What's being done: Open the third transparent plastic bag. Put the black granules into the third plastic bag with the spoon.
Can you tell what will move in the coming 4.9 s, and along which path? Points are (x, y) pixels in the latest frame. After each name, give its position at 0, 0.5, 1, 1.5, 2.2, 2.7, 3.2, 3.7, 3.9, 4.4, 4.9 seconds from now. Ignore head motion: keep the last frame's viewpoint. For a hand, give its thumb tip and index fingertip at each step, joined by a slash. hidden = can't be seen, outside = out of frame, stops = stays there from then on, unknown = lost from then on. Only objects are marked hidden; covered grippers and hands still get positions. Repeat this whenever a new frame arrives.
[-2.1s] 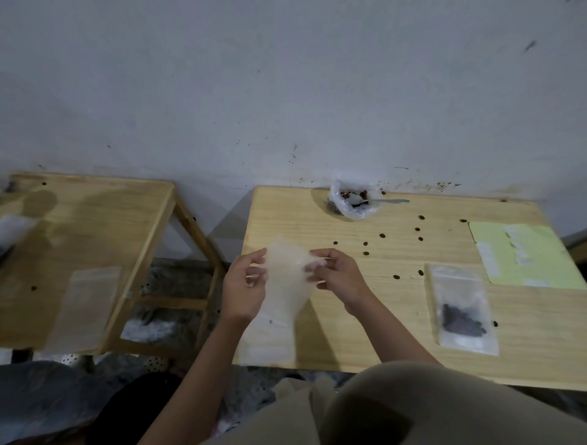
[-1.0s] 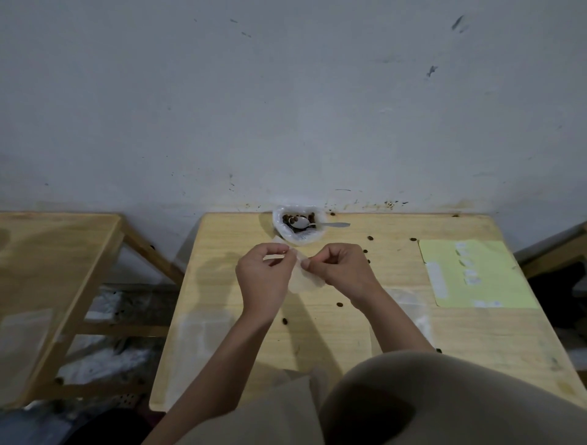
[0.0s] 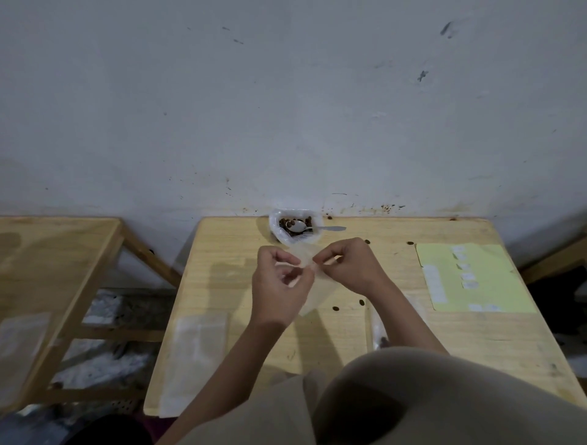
transparent plastic zip bag: (310, 277) (295, 268) (289, 266) (281, 262) (285, 253) (282, 258) (282, 258) (283, 258) (285, 255) (283, 256) (281, 260)
left hand: (314, 268)/(292, 257) (303, 297)/(275, 244) (305, 291)/(262, 241) (305, 278)/(274, 240) (305, 264)/(280, 222) (301, 271)/(274, 227) (301, 271)/(272, 224) (303, 274)/(273, 229) (304, 270)/(279, 228) (303, 270)/(279, 228) (300, 274)/(271, 229)
right hand: (320, 264)/(313, 262) (309, 269)/(316, 260) (294, 267)/(306, 251) (333, 234)/(344, 239) (319, 221)/(314, 221) (332, 228)/(326, 227) (333, 230)/(325, 229) (334, 221)/(331, 220) (325, 226)/(321, 225) (326, 230)/(319, 228) (345, 229)/(338, 228)

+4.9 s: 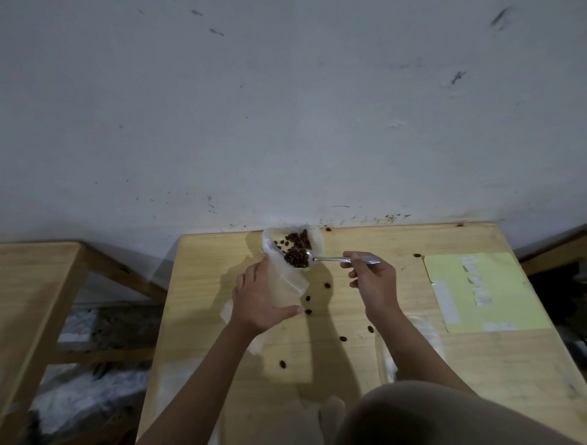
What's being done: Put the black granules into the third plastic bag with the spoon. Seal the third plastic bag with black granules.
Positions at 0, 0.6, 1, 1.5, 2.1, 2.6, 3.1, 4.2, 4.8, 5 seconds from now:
transparent plastic zip bag: (280, 291) (280, 292) (278, 285) (275, 286) (276, 292) (275, 286) (275, 281) (359, 378) (392, 347) (397, 331)
metal spoon: (330, 260) (327, 246) (302, 249) (310, 249) (324, 262) (321, 242) (309, 245) stops
left hand: (303, 307)/(265, 253) (304, 310)/(264, 256) (302, 306)/(269, 255) (300, 309)/(268, 256) (300, 307)/(261, 256) (301, 301)/(262, 255) (305, 293)/(249, 244) (320, 322)/(320, 338) (353, 299)/(349, 303) (363, 297)/(360, 296)
right hand: (353, 255)/(345, 254) (345, 245)/(337, 241) (317, 247)/(310, 246) (326, 248)/(318, 248) (345, 256)/(335, 256) (339, 240)/(332, 237) (347, 242)/(349, 233) (364, 306)/(366, 322) (374, 302)/(384, 299) (377, 296)/(385, 294)

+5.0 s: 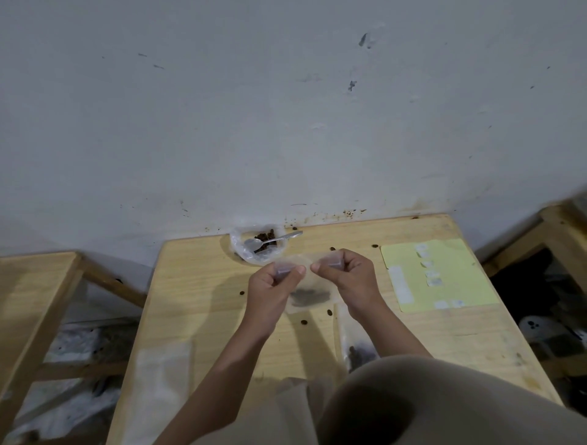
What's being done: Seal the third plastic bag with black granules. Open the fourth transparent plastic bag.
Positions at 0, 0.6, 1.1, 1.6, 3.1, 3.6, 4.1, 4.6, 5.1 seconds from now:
transparent plastic zip bag: (309, 284) (314, 278) (341, 292) (368, 338) (365, 326) stops
transparent plastic zip bag: (159, 393) (159, 393) (159, 393) (159, 393) (192, 383) (198, 349) (254, 289) (267, 290) (264, 307)
left hand: (299, 270)/(299, 270) (307, 256)/(305, 255) (320, 264)/(321, 268) (354, 324)/(342, 315) (152, 369)/(142, 355) (153, 327)/(154, 315) (224, 274)/(221, 274) (242, 275)/(237, 272) (249, 287)/(240, 283)
right hand: (311, 268)/(320, 268) (328, 254)/(331, 257) (358, 263)/(358, 266) (377, 307)/(384, 298) (185, 353)/(198, 336) (188, 318)/(187, 320) (231, 281)/(238, 290) (250, 281)/(254, 286) (260, 291)/(258, 292)

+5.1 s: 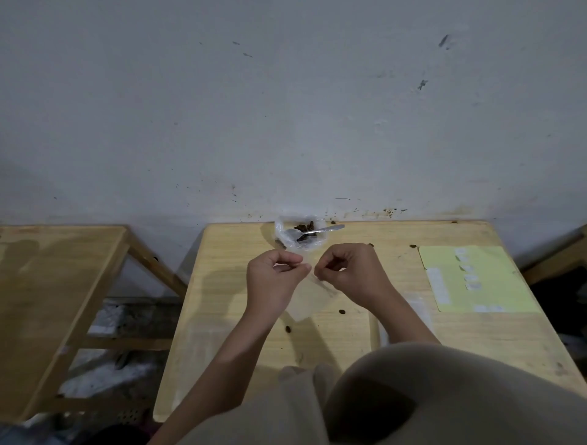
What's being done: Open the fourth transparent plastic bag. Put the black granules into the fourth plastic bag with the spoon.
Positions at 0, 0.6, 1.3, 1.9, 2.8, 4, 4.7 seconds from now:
transparent plastic zip bag: (308, 292) (310, 281) (302, 270) (299, 284) (292, 248) (299, 237) (292, 245)
metal spoon: (316, 231) (316, 231) (316, 231) (316, 231) (313, 226) (334, 229) (337, 225)
left hand: (310, 267)/(303, 263) (305, 284)/(304, 280) (271, 290)/(268, 276) (328, 310)/(283, 249) (312, 262)/(289, 234) (318, 260)/(295, 223) (311, 261)/(285, 227)
right hand: (318, 272)/(318, 272) (328, 260)/(314, 264) (320, 265)/(335, 255) (307, 284)/(319, 269) (327, 228)/(329, 225) (349, 229)/(342, 229) (364, 224)/(356, 223)

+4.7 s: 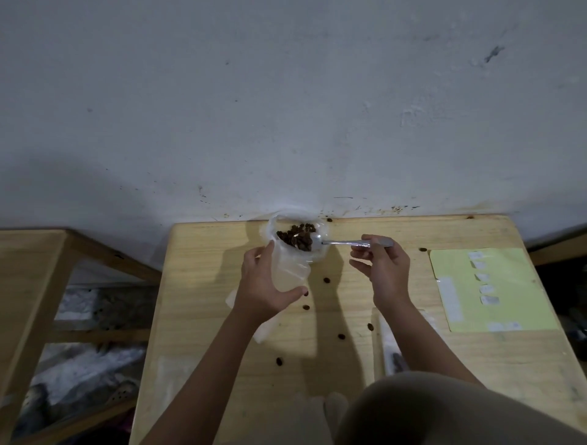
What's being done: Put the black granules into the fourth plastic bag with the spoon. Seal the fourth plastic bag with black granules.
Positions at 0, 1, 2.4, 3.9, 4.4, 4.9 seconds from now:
transparent plastic zip bag: (282, 278) (284, 283) (283, 278) (286, 304) (283, 300) (314, 334)
metal spoon: (339, 242) (317, 243) (315, 242) (336, 261) (321, 245) (320, 250)
left hand: (306, 287)/(272, 239) (311, 297)/(280, 248) (306, 292)/(280, 238) (310, 306)/(271, 254) (309, 302)/(261, 253) (333, 298)/(282, 253)
right hand: (372, 239)/(362, 238) (337, 244)/(329, 240) (335, 242)/(328, 239) (368, 258)/(358, 256) (338, 245)/(335, 241) (342, 286)/(331, 295)

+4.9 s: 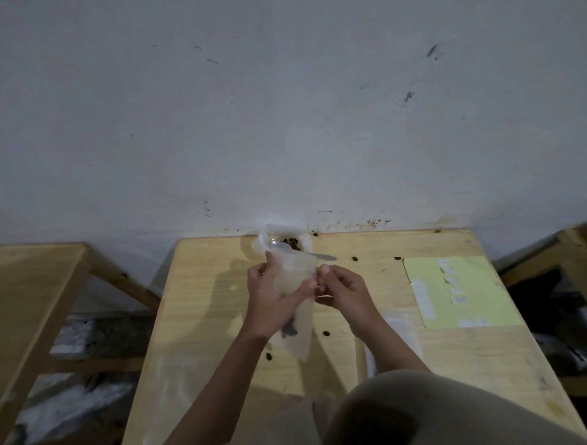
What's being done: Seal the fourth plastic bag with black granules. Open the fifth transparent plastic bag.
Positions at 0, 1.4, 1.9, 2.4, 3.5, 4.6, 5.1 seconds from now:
transparent plastic zip bag: (294, 303) (416, 328) (415, 326) (408, 354) (392, 360) stops
transparent plastic zip bag: (176, 390) (176, 390) (176, 390) (176, 390) (196, 396) (228, 355) (288, 307)
left hand: (312, 279)/(271, 249) (387, 300)/(389, 297) (386, 293)/(389, 291) (375, 327)/(370, 325) (195, 384)/(172, 369) (196, 333)/(198, 313) (272, 298)/(265, 298)
right hand: (319, 269)/(310, 278) (399, 305)/(418, 305) (411, 293)/(415, 297) (405, 323)/(422, 308) (242, 362)/(247, 352) (238, 338)/(240, 344) (276, 316)/(284, 321)

